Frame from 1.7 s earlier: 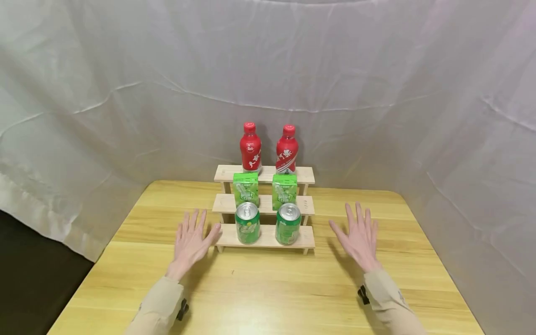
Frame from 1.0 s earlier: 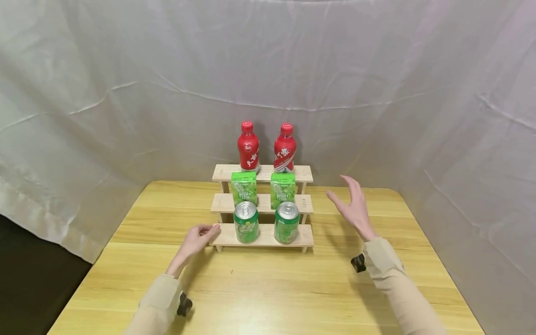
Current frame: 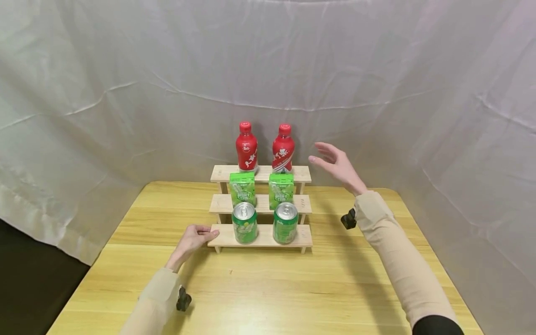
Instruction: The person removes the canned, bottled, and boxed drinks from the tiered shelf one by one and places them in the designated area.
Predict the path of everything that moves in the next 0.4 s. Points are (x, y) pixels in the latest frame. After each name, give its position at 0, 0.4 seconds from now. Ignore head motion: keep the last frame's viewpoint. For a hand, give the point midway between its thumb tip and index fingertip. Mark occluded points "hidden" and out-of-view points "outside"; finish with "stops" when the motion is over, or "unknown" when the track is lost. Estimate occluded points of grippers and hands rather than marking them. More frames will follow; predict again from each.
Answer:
right hand: (315, 151) (303, 143)

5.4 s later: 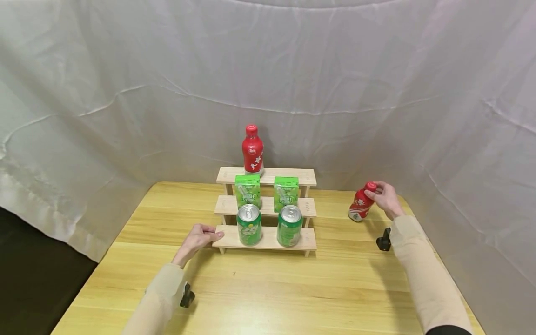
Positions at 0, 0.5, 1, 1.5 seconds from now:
right hand: (370, 188) (369, 184) (360, 164) (334, 145)

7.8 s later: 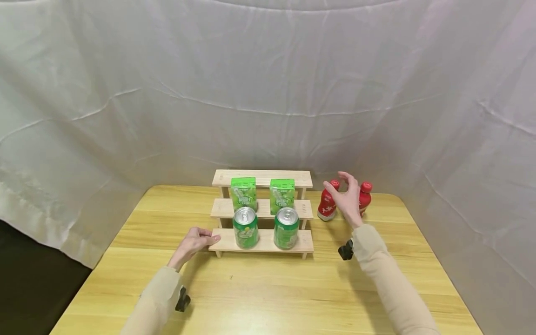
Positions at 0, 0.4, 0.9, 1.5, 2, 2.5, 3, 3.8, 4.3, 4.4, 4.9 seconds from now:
green drink carton: (281, 195) (281, 195) (282, 196) (282, 195) (287, 193) (315, 195) (343, 201) (364, 219) (365, 222) stops
right hand: (333, 178) (307, 180) (290, 186) (291, 184) (296, 182) (326, 183) (354, 189) (373, 207) (373, 209) stops

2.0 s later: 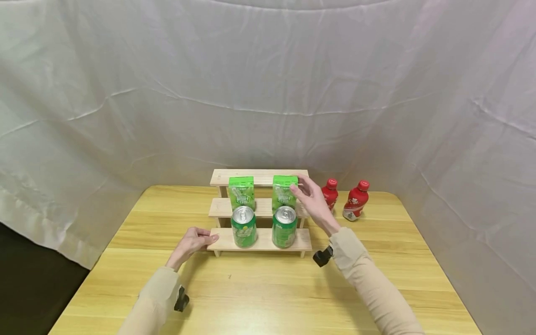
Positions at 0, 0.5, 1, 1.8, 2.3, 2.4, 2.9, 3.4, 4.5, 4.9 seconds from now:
green drink carton: (285, 192) (313, 194) (340, 199) (361, 217) (362, 220) (362, 220) (363, 222) (365, 224) (368, 221) (368, 221)
right hand: (294, 181) (323, 182) (351, 187) (370, 204) (370, 207) (370, 208) (371, 209) (376, 210) (372, 192) (346, 176)

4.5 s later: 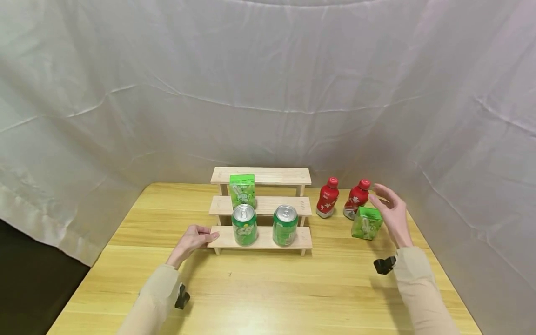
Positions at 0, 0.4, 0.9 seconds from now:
right hand: (373, 191) (347, 174) (296, 171)

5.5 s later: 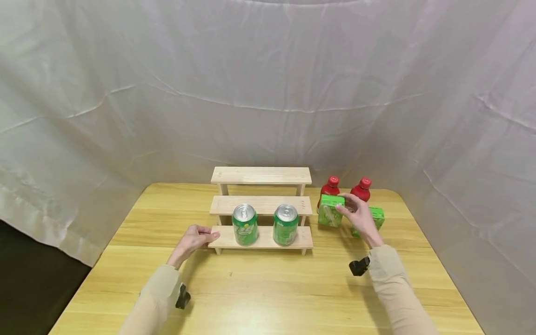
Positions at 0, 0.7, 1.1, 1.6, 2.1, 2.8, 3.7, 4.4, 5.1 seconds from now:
right hand: (339, 200) (337, 204) (339, 203) (343, 202) (343, 200) (332, 196) (293, 217) (286, 218) (287, 218)

